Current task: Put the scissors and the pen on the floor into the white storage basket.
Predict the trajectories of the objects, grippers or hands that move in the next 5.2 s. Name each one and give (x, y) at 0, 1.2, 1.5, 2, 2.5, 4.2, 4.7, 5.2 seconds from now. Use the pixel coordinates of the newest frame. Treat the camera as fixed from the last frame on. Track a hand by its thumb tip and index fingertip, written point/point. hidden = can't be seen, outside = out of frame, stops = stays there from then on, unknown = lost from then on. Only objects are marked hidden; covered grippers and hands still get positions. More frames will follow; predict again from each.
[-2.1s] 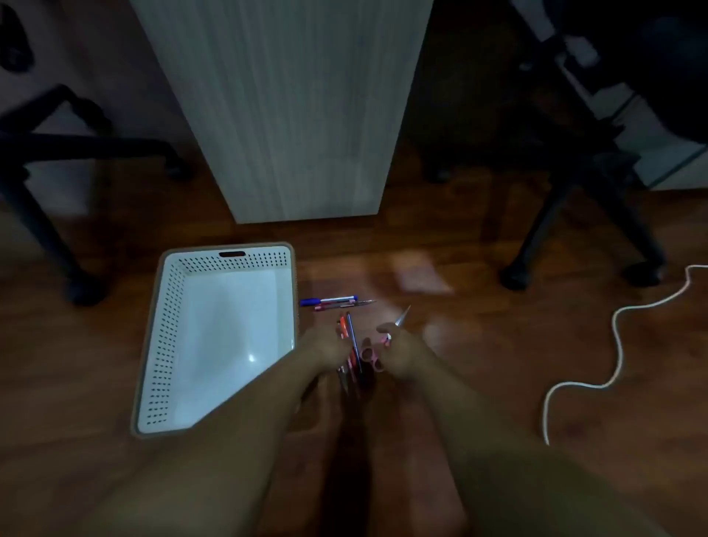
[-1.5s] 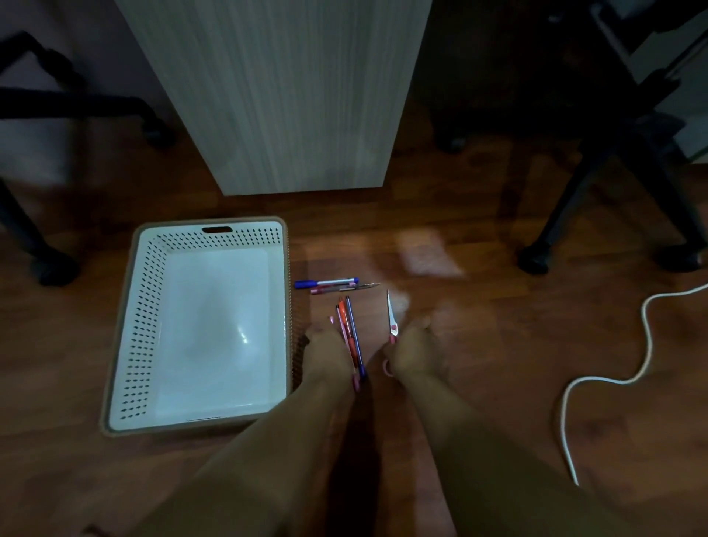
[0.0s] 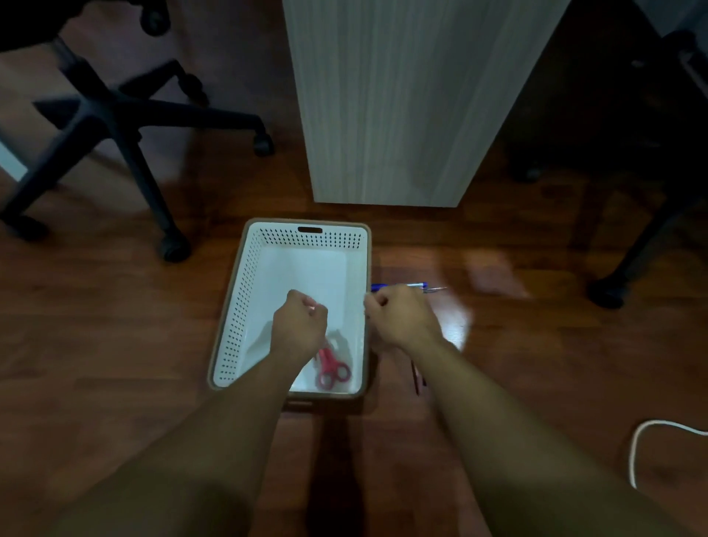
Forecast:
clear pen with pink cap: (311, 309) (302, 334) stops
thin pink pen: hidden (421, 342) (421, 326) (296, 314) (279, 345) stops
thin blue pen: hidden (432, 339) (448, 328) (338, 300) (311, 329) (312, 335) stops
clear pen with pink end: (429, 290) (429, 290) (429, 290) (429, 290) (429, 290) (438, 301) (354, 259) (278, 316)
red pen: (413, 330) (413, 330) (413, 330) (413, 330) (413, 330) (477, 322) (409, 247) (311, 314)
left hand: (317, 306)/(313, 308) (423, 340)/(409, 343) (417, 318)/(417, 326) (298, 301)/(297, 307) (280, 333)/(280, 333) (417, 315)/(409, 311) (338, 270)/(335, 281) (283, 317)/(279, 327)
right hand: (370, 298)/(375, 321) (421, 363)/(435, 368) (431, 340)/(446, 353) (326, 315)/(346, 328) (304, 350)/(323, 352) (452, 329)/(456, 340) (382, 260)/(385, 272) (312, 321)/(329, 326)

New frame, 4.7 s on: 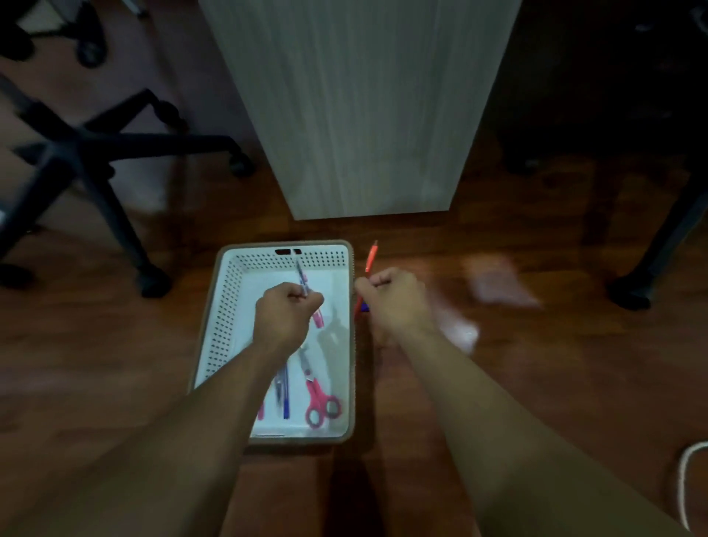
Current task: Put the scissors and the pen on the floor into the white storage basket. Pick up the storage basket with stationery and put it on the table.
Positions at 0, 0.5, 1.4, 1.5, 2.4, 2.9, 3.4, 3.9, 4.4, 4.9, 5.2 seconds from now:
white storage basket: (279, 341) (279, 341) (279, 341) (279, 341) (305, 331) (312, 327) (360, 327) (368, 313) (350, 316) (294, 243) hidden
clear pen with pink end: (309, 293) (263, 359) (331, 332) stops
red pen: (366, 277) (304, 355) (318, 309) stops
blue and white marker: (366, 307) (366, 307) (389, 321) (387, 338) (321, 302) (359, 339) stops
left hand: (315, 296)/(313, 308) (263, 350)/(260, 362) (213, 349)/(205, 334) (213, 349)/(205, 334) (241, 343)/(235, 333) (251, 351)/(244, 347) (291, 324)/(284, 333) (302, 308)/(300, 310) (278, 308)/(283, 307) (141, 212)/(177, 225) unknown
right hand: (360, 281)/(366, 294) (292, 354)/(313, 357) (385, 332)/(392, 323) (390, 342)/(400, 334) (318, 301)/(330, 314) (335, 318)/(340, 323) (402, 290)/(428, 271) (429, 296)/(425, 285) (411, 294)/(408, 283) (434, 209)/(424, 202) unknown

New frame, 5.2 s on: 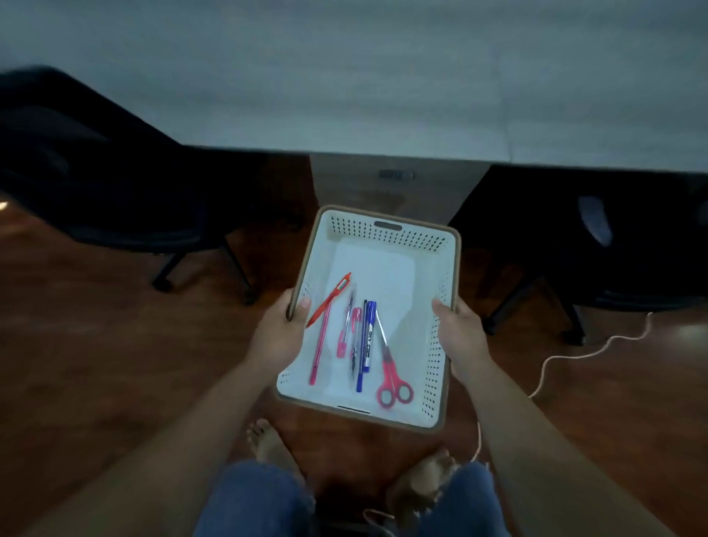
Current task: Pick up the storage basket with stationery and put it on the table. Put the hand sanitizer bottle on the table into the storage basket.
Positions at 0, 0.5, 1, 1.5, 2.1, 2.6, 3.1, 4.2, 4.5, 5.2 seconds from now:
white storage basket: (373, 317) (363, 282) (358, 155) (397, 22) outside outside outside outside stops
left hand: (309, 295)/(314, 291) (242, 221)/(261, 221) (224, 31)/(250, 54) outside outside outside outside outside outside outside
right hand: (435, 303)/(431, 289) (488, 263)/(480, 244) (504, 108)/(482, 126) outside outside outside outside outside outside outside

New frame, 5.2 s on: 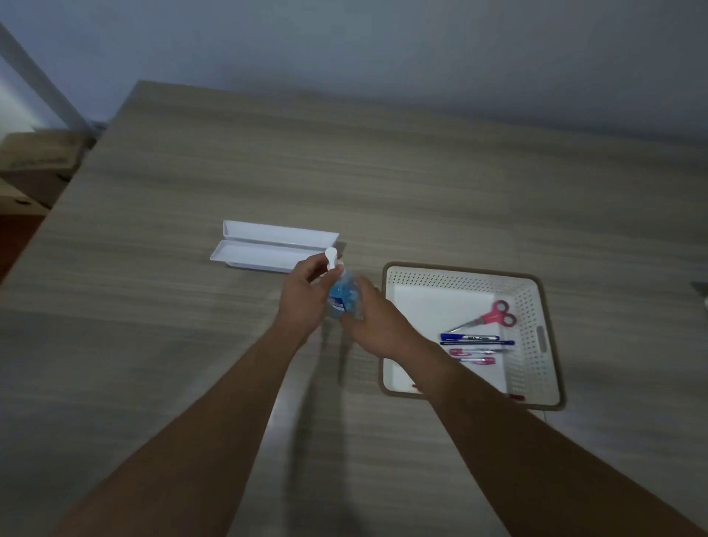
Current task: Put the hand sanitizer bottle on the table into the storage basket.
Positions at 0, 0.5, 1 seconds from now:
left hand: (340, 267)/(338, 259) (348, 287)/(342, 269) (381, 350)/(381, 355)
right hand: (343, 316)/(343, 285) (414, 313)/(414, 290) (520, 364)/(545, 368)

